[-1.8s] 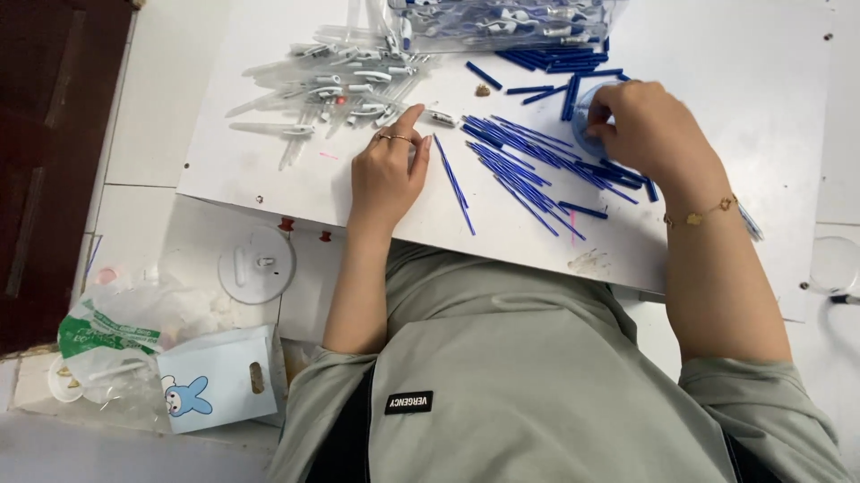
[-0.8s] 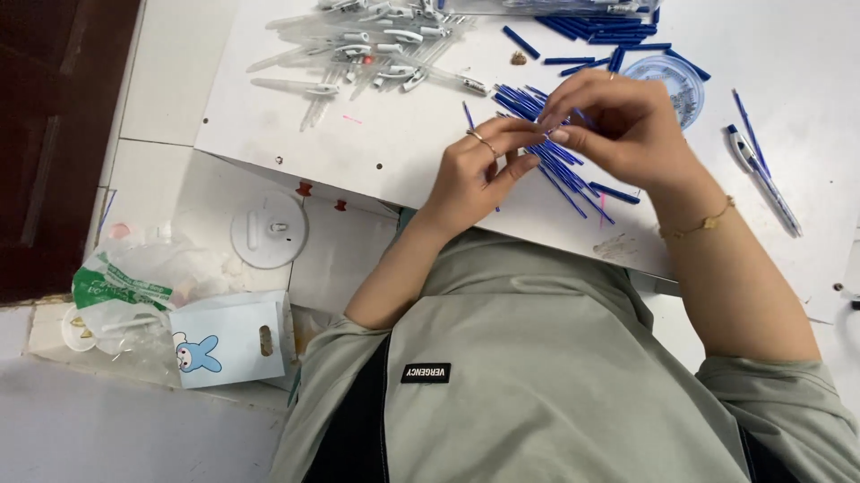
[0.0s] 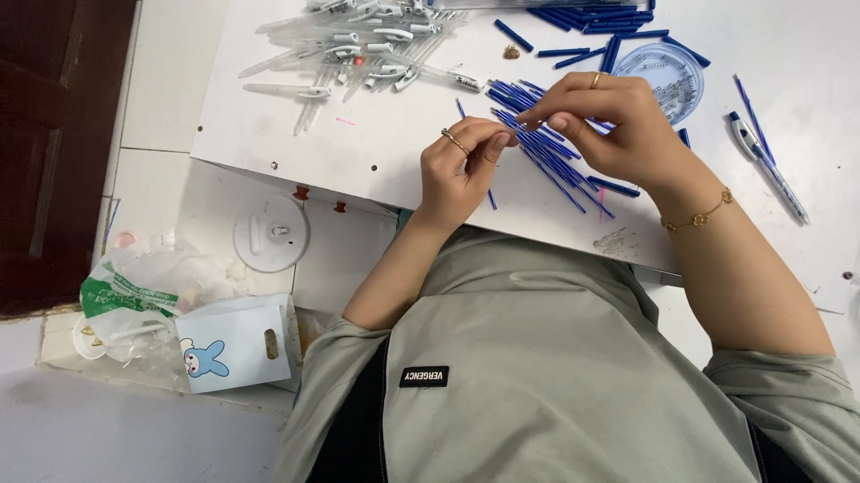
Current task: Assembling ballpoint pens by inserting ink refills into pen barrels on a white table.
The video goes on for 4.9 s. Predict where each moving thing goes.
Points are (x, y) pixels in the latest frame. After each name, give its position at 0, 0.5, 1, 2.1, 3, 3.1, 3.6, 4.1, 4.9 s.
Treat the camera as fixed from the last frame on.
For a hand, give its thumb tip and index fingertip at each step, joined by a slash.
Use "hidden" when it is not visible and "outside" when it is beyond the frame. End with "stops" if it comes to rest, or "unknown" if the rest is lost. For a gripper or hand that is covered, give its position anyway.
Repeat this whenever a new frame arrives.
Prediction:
blue ink refill: (519, 129) (523, 134) hidden (549, 84) (555, 92) (549, 97) (548, 82) (548, 86) (546, 98)
short dark blue pen tube: (563, 52) (563, 52) hidden (619, 31) (622, 38) (616, 42) (620, 34) (625, 36) (599, 51)
left hand: (505, 140)/(512, 134) (515, 144)/(514, 137) (528, 148)/(525, 144) (502, 126)/(507, 132) (508, 129)/(510, 132) (508, 128)/(510, 133) (502, 124)/(505, 128) (501, 123)/(506, 129) (514, 132)/(513, 135)
right hand: (545, 118)/(523, 120) (547, 119)/(531, 133) (561, 143)/(539, 59) (616, 35)/(600, 32) (612, 32)/(613, 21) (604, 39)/(607, 36) (622, 29)/(614, 18) (615, 33)/(615, 32) (591, 52)/(607, 14)

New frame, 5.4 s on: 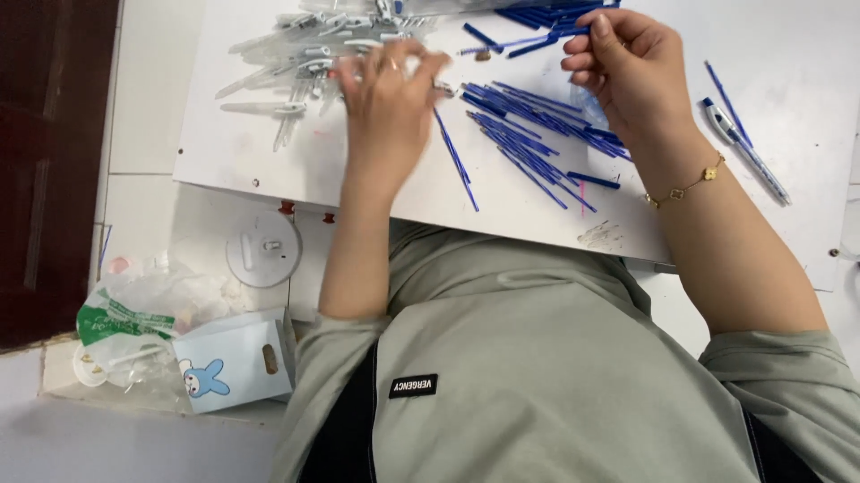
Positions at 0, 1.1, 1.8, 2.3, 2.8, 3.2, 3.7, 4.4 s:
blue ink refill: (450, 145) (450, 145) (450, 145) (450, 145) (456, 131) (463, 132) (452, 100) (514, 118)
left hand: (422, 86)/(435, 51) (402, 63)/(422, 60) (470, 17)/outside (404, 120)/(400, 103) (460, 160)/(440, 144) (424, 166)/(431, 149) (442, 108)/(431, 120) (504, 127)/(503, 127)
right hand: (595, 16)/(577, 21) (587, 16)/(572, 18) (592, 17)/(597, 29) (616, 77)/(611, 74) (662, 84)/(637, 55) (604, 64)/(613, 58) (614, 88)/(618, 75) (641, 70)/(620, 65)

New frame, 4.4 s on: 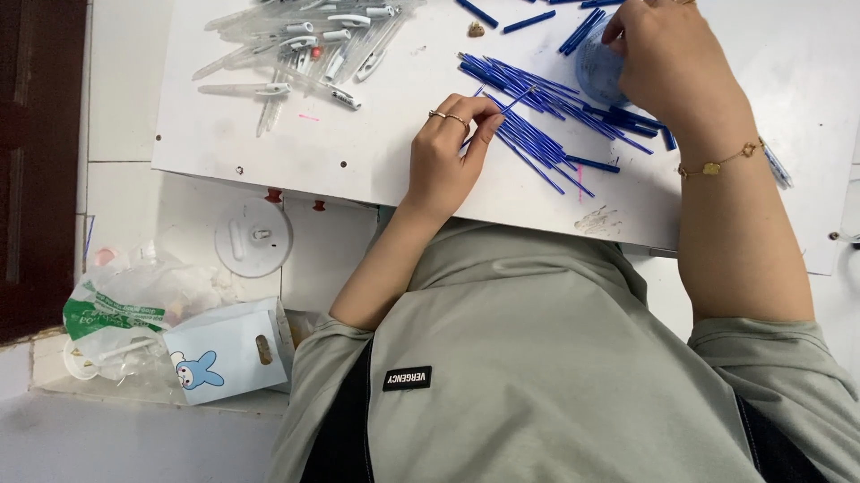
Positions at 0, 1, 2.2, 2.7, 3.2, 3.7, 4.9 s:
blue ink refill: (508, 106) (510, 107) (511, 116) (501, 106) (485, 101) (479, 97) (438, 115)
short dark blue pen tube: (582, 32) (582, 32) (582, 32) (578, 36) (575, 39) (571, 56) (496, 111)
left hand: (497, 115)/(496, 116) (497, 117)/(497, 116) (500, 119)/(498, 118) (494, 117)/(495, 106) (481, 112)/(480, 107) (479, 112)/(479, 109) (446, 116)/(444, 113)
right hand: (640, 51)/(618, 47) (544, 72)/(547, 61) (518, 114)/(522, 97) (565, 66)/(565, 51) (574, 53)/(578, 28) (599, 51)/(593, 46) (498, 118)/(493, 105)

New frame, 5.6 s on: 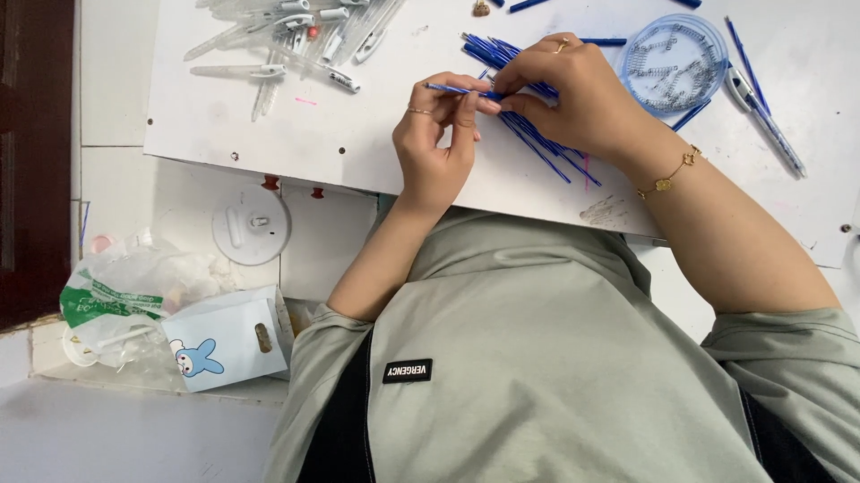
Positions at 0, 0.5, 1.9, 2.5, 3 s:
blue ink refill: (464, 91) (476, 66) (498, 42) (487, 46) (489, 49)
short dark blue pen tube: (503, 97) hidden (551, 38) (545, 39) (533, 41)
clear pen barrel with white clip: (325, 72) (325, 72) (405, 58) (403, 59) (415, 62)
left hand: (471, 97)/(470, 91) (367, 87)/(373, 43) (384, 57)/(408, 45) (387, 54)/(411, 37) (401, 57)/(426, 45)
right hand: (502, 100)/(499, 90) (499, 99)/(502, 84) (553, 41)/(550, 39) (555, 32)/(555, 37) (551, 18)/(544, 39)

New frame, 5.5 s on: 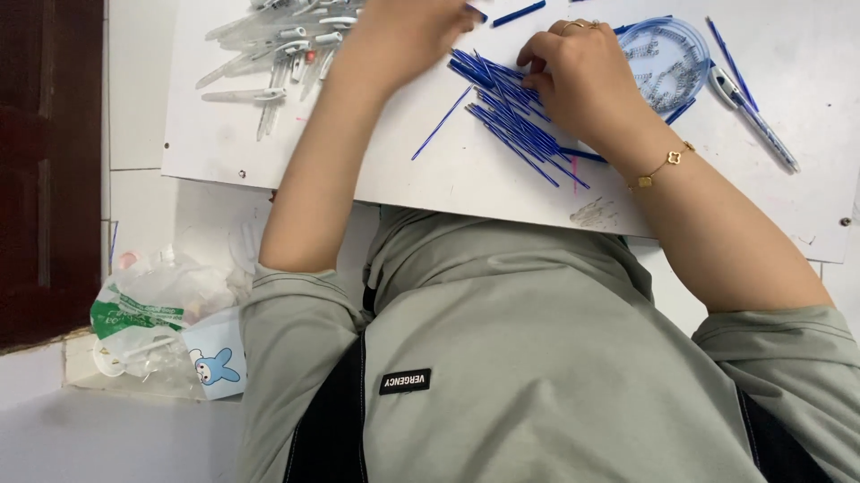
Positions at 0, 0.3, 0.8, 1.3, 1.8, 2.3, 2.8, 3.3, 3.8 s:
blue ink refill: hidden hidden hidden hidden (408, 57) (421, 84) (445, 93) (521, 51) (499, 43)
left hand: (469, 22)/(469, 22) (474, 76)/(487, 63) (482, 81)/(495, 68) (489, 78)/(497, 98) (408, 60)/(422, 75) (416, 85)/(435, 94) (444, 98)/(459, 100) (506, 107)/(504, 86) (473, 95)/(476, 78)
right hand: (532, 74)/(525, 65) (547, 50)/(533, 52) (533, 39)/(553, 40) (539, 31)/(551, 35) (528, 38)/(522, 45) (464, 152)/(459, 117) (465, 145)/(467, 109) (494, 100)/(502, 53) (524, 31)/(530, 11)

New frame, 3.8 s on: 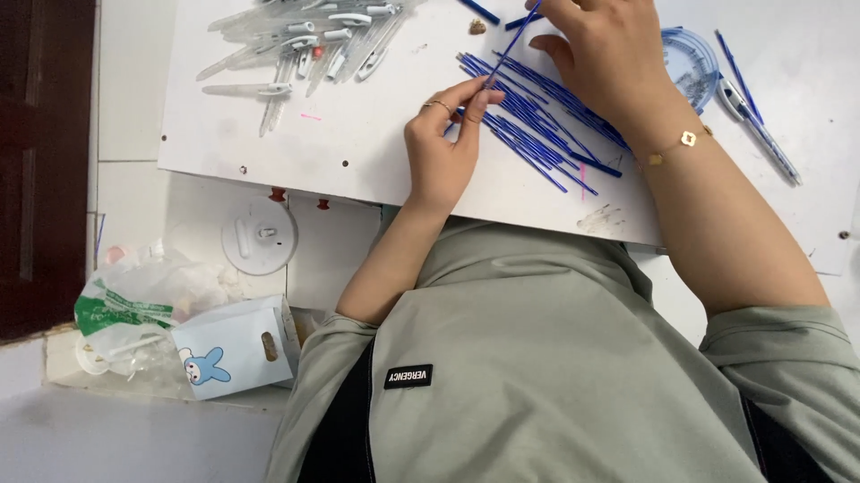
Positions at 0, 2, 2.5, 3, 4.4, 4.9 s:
blue ink refill: (512, 44) (531, 51) (533, 51) (524, 72) hidden hidden
short dark blue pen tube: (524, 20) hidden hidden (555, 41) hidden hidden
clear pen barrel with white clip: (379, 48) (379, 48) (379, 48) (379, 48) (358, 57) (393, 99)
left hand: (484, 96)/(487, 78) (490, 100)/(497, 82) (491, 101)/(497, 85) (494, 104)/(502, 84) (360, 66)/(348, 62) (380, 101)/(395, 88)

